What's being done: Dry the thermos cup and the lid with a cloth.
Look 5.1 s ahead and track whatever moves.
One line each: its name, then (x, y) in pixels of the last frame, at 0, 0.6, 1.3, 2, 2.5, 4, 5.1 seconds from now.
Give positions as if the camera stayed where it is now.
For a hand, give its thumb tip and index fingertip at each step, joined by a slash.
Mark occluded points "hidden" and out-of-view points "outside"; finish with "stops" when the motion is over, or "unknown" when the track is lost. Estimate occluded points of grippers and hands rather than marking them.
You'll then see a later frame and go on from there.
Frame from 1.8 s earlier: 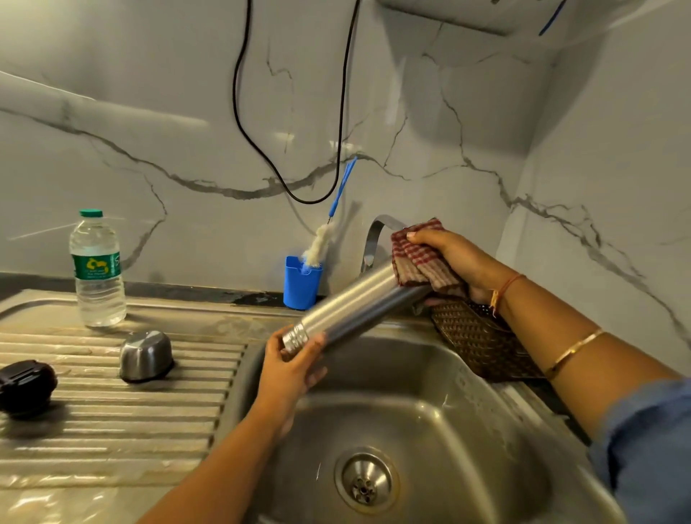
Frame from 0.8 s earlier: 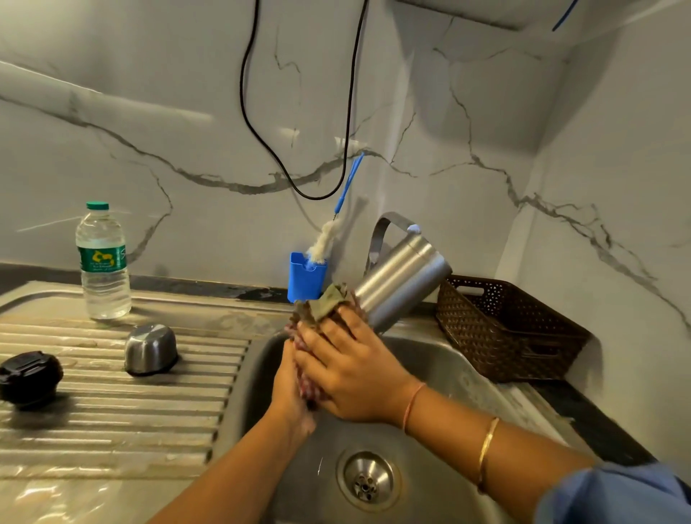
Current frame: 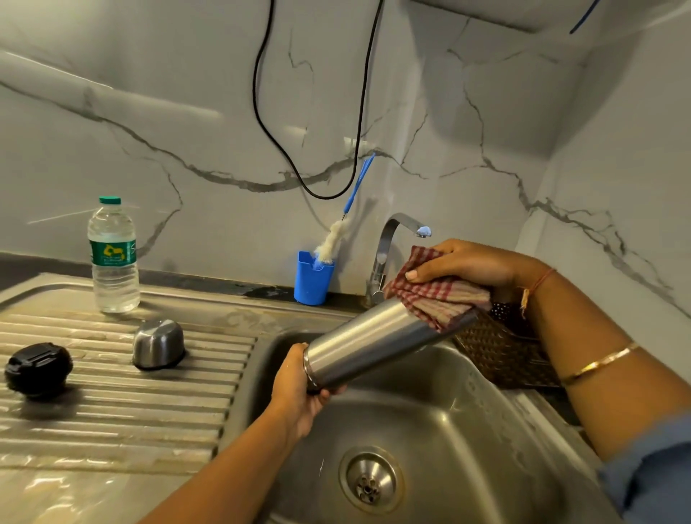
stainless steel thermos flask: (383, 335) (397, 329) (369, 309) (389, 333) (374, 335) (333, 312) (313, 305)
red checkered cloth: (435, 293) (373, 293) (385, 319) (392, 251) (380, 279) (363, 378) (387, 370)
left hand: (313, 343)/(330, 351) (333, 351)/(355, 364) (361, 339)/(363, 344) (398, 423)/(375, 340) (366, 395)/(342, 323) (362, 365)/(323, 327) (336, 349)/(295, 319)
right hand: (406, 278)/(406, 285) (389, 307)/(383, 318) (396, 295)/(373, 296) (400, 223)/(398, 222) (376, 250)/(382, 279) (357, 336)/(335, 358) (382, 346)/(379, 357)

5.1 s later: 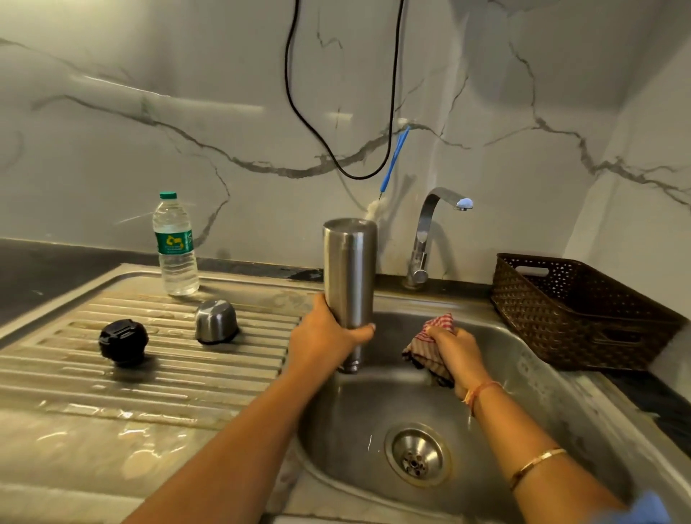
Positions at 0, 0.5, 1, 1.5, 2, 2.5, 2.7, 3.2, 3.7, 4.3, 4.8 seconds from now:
stainless steel thermos flask: (350, 283) (273, 256) stops
red checkered cloth: (428, 348) (423, 349) (420, 351) (419, 352) (422, 361) (419, 364) (417, 364) (420, 361) (409, 326) (412, 316) (365, 316)
black thermos lid: (123, 341) (123, 341) (123, 341) (123, 341) (123, 341) (131, 335) (134, 333) (294, 352) (367, 336) (364, 323) (360, 325)
left hand: (374, 326)/(334, 298) (293, 293)/(258, 268) (286, 294)/(258, 262) (287, 295)/(250, 249) (204, 295)/(189, 268) (165, 338)/(128, 303) (148, 343)/(121, 314) (316, 353)/(288, 316) (390, 354)/(370, 329) (362, 349)/(359, 306) (367, 324)/(355, 305)
right hand: (422, 324)/(420, 335) (422, 326)/(419, 334) (420, 328)/(417, 334) (418, 331)/(416, 337) (419, 338)/(419, 345) (414, 342)/(413, 348) (413, 343)/(412, 349) (415, 340)/(408, 349) (405, 312)/(414, 292) (417, 313)/(419, 286) (347, 329)/(363, 295)

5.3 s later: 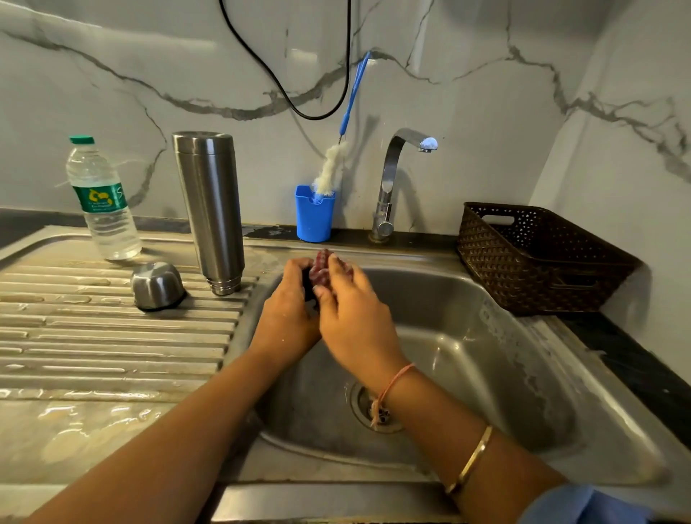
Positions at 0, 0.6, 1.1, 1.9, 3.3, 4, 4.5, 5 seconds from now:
red checkered cloth: (322, 270) (326, 278) (317, 284) (312, 285) (357, 316) (347, 314) (385, 308) (375, 298)
black thermos lid: (308, 283) hidden hidden (297, 281) (324, 279) (325, 294) (354, 291) (316, 284)
left hand: (332, 296)/(321, 262) (326, 289)/(323, 258) (327, 300)/(315, 273) (315, 294)/(308, 253) (344, 290)/(326, 248) (322, 280)/(308, 267) (367, 311)/(341, 233) (340, 299)/(300, 247)
right hand: (317, 283)/(324, 250) (318, 294)/(325, 257) (315, 304)/(313, 264) (314, 307)/(315, 265) (353, 279)/(330, 287) (348, 279)/(344, 275) (375, 267)/(353, 271) (376, 264)/(364, 275)

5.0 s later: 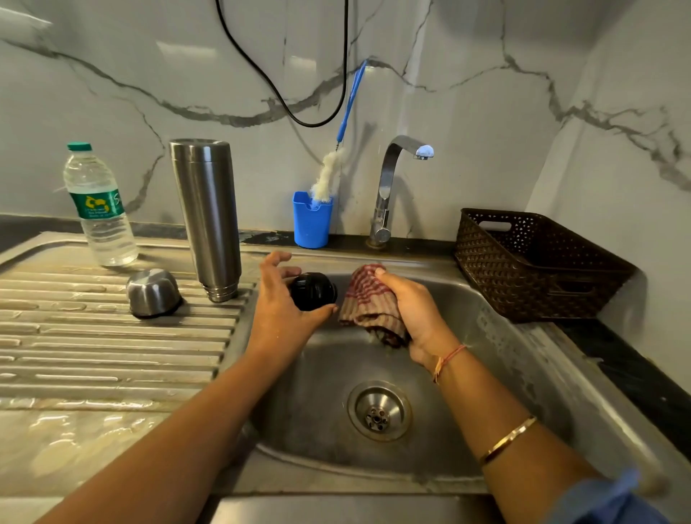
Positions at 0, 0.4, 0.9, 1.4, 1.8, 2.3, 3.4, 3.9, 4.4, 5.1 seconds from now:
red checkered cloth: (371, 305) (322, 288) (310, 299) (385, 340) (355, 365) (367, 367) (367, 372) (369, 380) (384, 340) (357, 323)
black thermos lid: (312, 292) (302, 298) (312, 295) (322, 292) (319, 288) (344, 292) (352, 295) (338, 305) (318, 283) (330, 308)
left hand: (336, 307)/(296, 254) (332, 304)/(318, 271) (316, 309)/(302, 261) (354, 314)/(320, 269) (348, 303)/(306, 266) (352, 307)/(336, 268) (351, 318)/(352, 278) (350, 317)/(340, 279) (340, 294)/(309, 260) (347, 327)/(333, 287)
right hand: (372, 271)/(361, 281) (313, 302)/(309, 271) (307, 320)/(295, 287) (377, 301)/(374, 282) (324, 323)/(349, 244) (332, 317)/(339, 275) (342, 319)/(344, 281) (330, 329)/(333, 289) (383, 279)/(385, 306) (362, 299)/(350, 286)

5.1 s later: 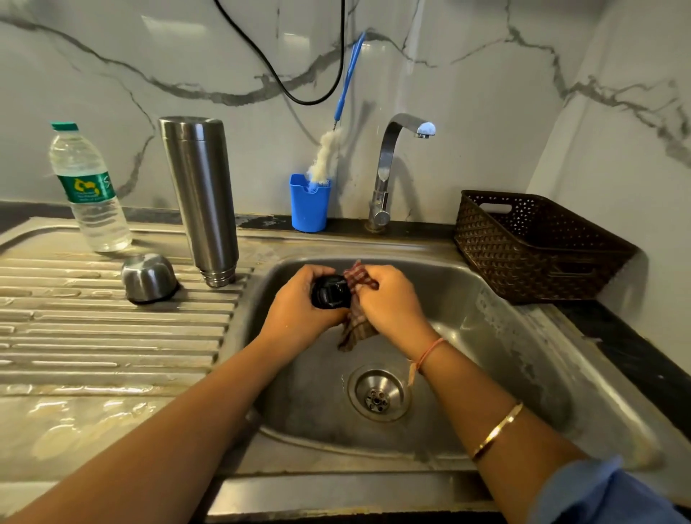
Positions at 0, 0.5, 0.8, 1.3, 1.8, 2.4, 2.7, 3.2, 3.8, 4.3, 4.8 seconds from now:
red checkered cloth: (357, 306) (355, 314) (341, 333) (347, 323) (344, 339) (377, 306) (377, 319) (385, 313) (385, 314) (384, 311) (382, 318)
black thermos lid: (330, 292) (331, 302) (301, 281) (324, 293) (341, 287) (316, 280) (309, 319) (316, 305) (319, 314) (331, 265) (328, 328)
left hand: (348, 310)/(333, 270) (350, 322)/(346, 283) (327, 295)/(306, 266) (346, 318)/(340, 273) (358, 307)/(348, 264) (340, 296)/(329, 255) (336, 326)/(323, 301) (332, 285)/(323, 278) (339, 328)/(322, 294) (362, 272)/(330, 231) (349, 328)/(315, 307)
right hand: (362, 282)/(350, 270) (359, 281)/(347, 270) (328, 297)/(320, 287) (357, 277)/(344, 258) (357, 299)/(337, 297) (388, 267)/(376, 270) (388, 277)/(376, 285) (396, 274)/(385, 275) (393, 273)/(381, 279) (392, 272)/(382, 275) (392, 276)/(382, 282)

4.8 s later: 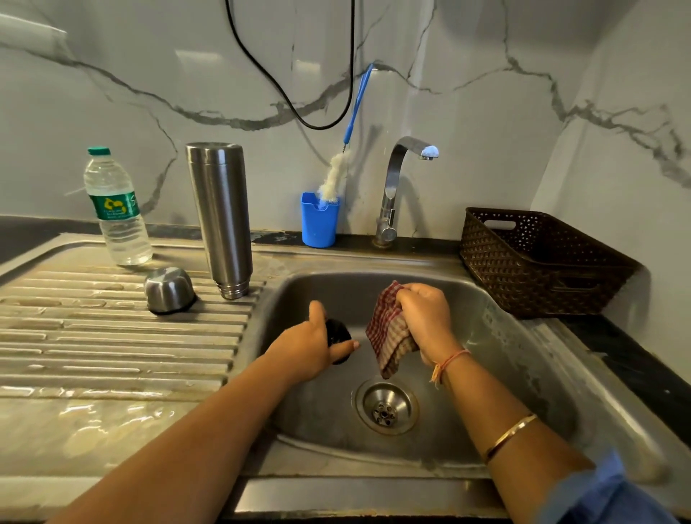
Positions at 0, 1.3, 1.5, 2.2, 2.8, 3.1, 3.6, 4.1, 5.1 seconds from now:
red checkered cloth: (389, 330) (385, 337) (386, 337) (385, 337) (390, 333) (393, 327) (416, 310) (392, 304) (380, 303)
black thermos lid: (337, 339) (203, 301) (211, 295) stops
small steel thermos cup: (170, 291) (170, 291) (170, 291) (174, 288) (152, 337) (281, 331) (336, 305) (337, 310) (328, 294)
left hand: (357, 339)/(324, 319) (210, 321)/(218, 283) (218, 316)/(223, 273) (186, 311)/(181, 262) (176, 338)/(146, 321) (291, 323)/(283, 309) (353, 314)/(338, 288) (336, 286)/(338, 298) (319, 274)/(318, 286)
right hand: (399, 290)/(388, 295) (396, 300)/(383, 306) (396, 300)/(384, 304) (396, 298)/(384, 302) (400, 299)/(389, 304) (403, 295)/(393, 299) (422, 277)/(414, 276) (403, 284)/(400, 276) (384, 304)/(388, 297)

